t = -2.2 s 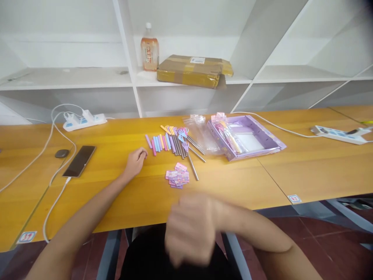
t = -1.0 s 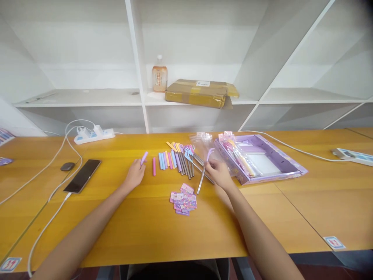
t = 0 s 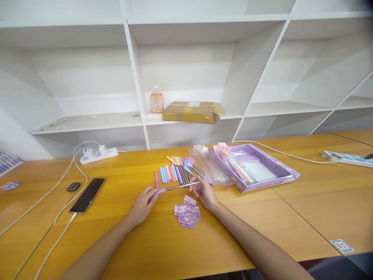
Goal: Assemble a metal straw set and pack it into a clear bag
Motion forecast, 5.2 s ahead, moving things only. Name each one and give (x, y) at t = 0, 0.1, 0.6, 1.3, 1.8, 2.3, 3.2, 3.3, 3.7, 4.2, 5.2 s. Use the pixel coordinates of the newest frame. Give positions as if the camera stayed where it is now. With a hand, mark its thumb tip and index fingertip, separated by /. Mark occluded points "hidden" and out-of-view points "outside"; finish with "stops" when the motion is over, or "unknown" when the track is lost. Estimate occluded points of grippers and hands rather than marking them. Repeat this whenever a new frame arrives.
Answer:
purple handle sleeve: (160, 192) (160, 193) (160, 191) (161, 193) (160, 194) (161, 194) (159, 190) (154, 190) (155, 194) (151, 198) (148, 202)
telescopic metal rod with purple claw: (185, 185) (186, 186) (186, 182) (185, 186) (184, 187) (184, 188) (178, 183) (174, 181) (176, 187) (174, 192) (170, 200)
left hand: (158, 195)/(163, 188) (158, 194)/(163, 189) (158, 194)/(164, 188) (157, 197)/(163, 190) (156, 198)/(163, 191) (156, 198)/(163, 191) (156, 193)/(160, 189) (153, 192)/(157, 188) (156, 197)/(157, 193) (154, 199)/(155, 195) (151, 202)/(153, 197)
right hand: (198, 175)/(190, 182) (198, 175)/(191, 182) (198, 176)/(191, 181) (197, 177)/(191, 184) (195, 179)/(187, 185) (194, 180)/(184, 187) (190, 184)/(182, 179) (188, 186)/(189, 169) (190, 185)/(187, 184) (188, 190)/(188, 195) (183, 200)/(185, 206)

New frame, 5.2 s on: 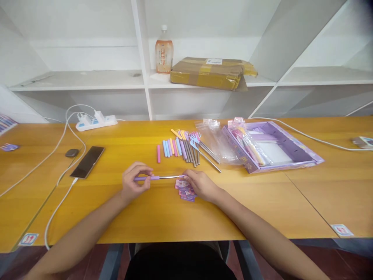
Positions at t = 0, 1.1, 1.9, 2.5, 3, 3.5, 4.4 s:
purple handle sleeve: (147, 178) (156, 173) (157, 184) (146, 170) (95, 169) (99, 175) (137, 167)
telescopic metal rod with purple claw: (171, 177) (174, 173) (171, 184) (174, 170) (179, 168) (181, 171) (178, 162)
left hand: (150, 177)/(152, 172) (152, 175)/(151, 175) (151, 183)/(150, 187) (138, 170)/(137, 174) (91, 165)/(89, 170) (95, 173)/(94, 178) (133, 166)/(131, 172)
right hand: (185, 176)/(186, 181) (189, 174)/(184, 171) (188, 187)/(187, 189) (207, 170)/(202, 168) (270, 166)/(260, 165) (274, 170)/(269, 162) (228, 160)/(219, 159)

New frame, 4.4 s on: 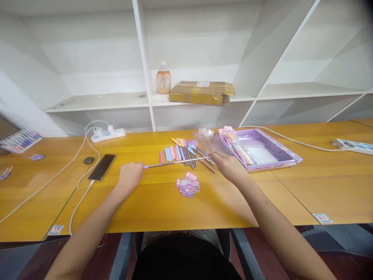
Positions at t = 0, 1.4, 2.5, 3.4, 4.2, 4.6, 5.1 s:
purple handle sleeve: (145, 167) (147, 177) (123, 172) (152, 166) (164, 172) (163, 171) (138, 170)
telescopic metal rod with purple claw: (178, 162) (173, 175) (182, 171) (179, 163) (175, 170) (176, 169) (181, 166)
left hand: (143, 167)/(140, 172) (144, 178)/(143, 181) (122, 172)/(121, 176) (148, 167)/(147, 171) (162, 173)/(160, 176) (161, 172)/(159, 174) (137, 171)/(134, 174)
right hand: (217, 159)/(211, 159) (202, 174)/(197, 173) (241, 169)/(240, 167) (206, 162)/(206, 163) (184, 168)/(184, 169) (183, 167)/(185, 168) (229, 161)/(226, 164)

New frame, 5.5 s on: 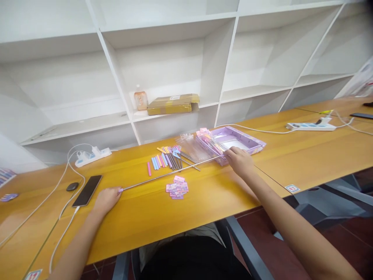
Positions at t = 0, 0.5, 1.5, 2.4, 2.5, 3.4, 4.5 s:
purple handle sleeve: (121, 190) (119, 191) (150, 181) (162, 178) (161, 178) (156, 175) (158, 172)
telescopic metal rod with purple claw: (174, 172) (172, 174) (161, 177) (174, 168) (172, 167) (161, 165) (162, 156)
clear plastic bag: hidden hidden hidden hidden hidden (195, 145) (158, 162)
left hand: (120, 189)/(118, 195) (119, 190)/(118, 195) (149, 181)/(149, 184) (159, 181)/(158, 186) (159, 181)/(158, 185) (156, 178)/(157, 181) (165, 178)/(165, 181)
right hand: (225, 154)/(224, 155) (223, 158)/(222, 158) (169, 172)/(169, 175) (182, 161)/(184, 158) (185, 160)/(187, 156) (201, 150)/(202, 151) (169, 170)/(166, 174)

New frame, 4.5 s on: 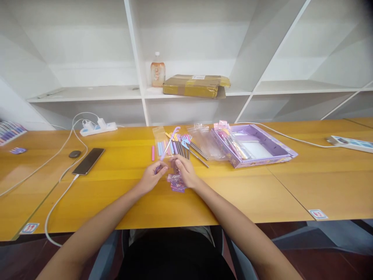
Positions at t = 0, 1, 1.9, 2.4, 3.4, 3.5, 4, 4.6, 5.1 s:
purple handle sleeve: (162, 159) (177, 167) (175, 170) (174, 169) (168, 169) (167, 171) (159, 165) (161, 166) (160, 168)
telescopic metal rod with purple claw: (170, 142) (167, 160) (166, 163) (165, 164) (152, 159) (150, 159) (147, 148) stops
clear plastic bag: (163, 148) (135, 152) (150, 154) (148, 157) (133, 148) (132, 146) (149, 151) stops
left hand: (168, 168)/(167, 170) (142, 150)/(143, 153) (154, 158)/(156, 156) (155, 158)/(157, 159) (147, 152)/(148, 155) (152, 156)/(153, 159) (162, 164)/(163, 166) (164, 166)/(164, 168) (169, 178)/(167, 170)
right hand: (174, 160)/(170, 163) (173, 169)/(180, 174) (171, 170)/(176, 176) (171, 171)/(172, 176) (169, 176)/(171, 170) (168, 179)/(171, 170) (167, 185)/(167, 165) (170, 173)/(170, 173) (167, 174)/(171, 172)

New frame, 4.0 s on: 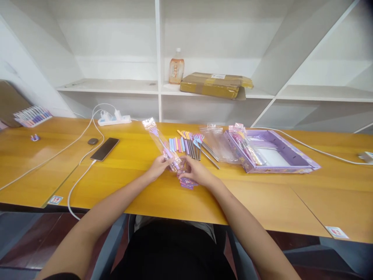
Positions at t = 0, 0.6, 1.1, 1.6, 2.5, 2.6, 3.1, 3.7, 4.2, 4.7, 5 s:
purple handle sleeve: (171, 159) (173, 160) (172, 162) (175, 163) (171, 190) (171, 190) (165, 199) (167, 215) (166, 214) (164, 223) (162, 226)
telescopic metal rod with purple claw: (161, 142) (163, 145) (162, 143) (165, 144) (165, 166) (165, 167) (164, 172) (168, 184) (169, 183) (169, 189) (169, 192)
clear plastic bag: (163, 145) (164, 147) (164, 146) (166, 147) (167, 170) (167, 170) (165, 179) (169, 193) (169, 196) (168, 202) (168, 205)
pink label card: hidden hidden hidden hidden (194, 168) (194, 168) (194, 168) (193, 168) (193, 168) (183, 166) (178, 164)
left hand: (175, 158)/(174, 161) (177, 161)/(175, 163) (181, 173)/(178, 165) (180, 171)/(177, 168) (161, 148)/(160, 149) (161, 148)/(161, 149) (163, 149)/(162, 152) (166, 150)/(169, 154) (169, 152)/(172, 161) (170, 154)/(171, 162) (174, 157)/(178, 162)
right hand: (177, 179)/(179, 160) (182, 168)/(181, 168) (178, 168)/(182, 167) (178, 165)/(181, 166) (180, 194)/(182, 188) (180, 193)/(181, 189) (191, 155)/(191, 159) (189, 169)/(193, 166) (192, 172)/(196, 166) (184, 165)/(191, 165) (178, 165)/(181, 166)

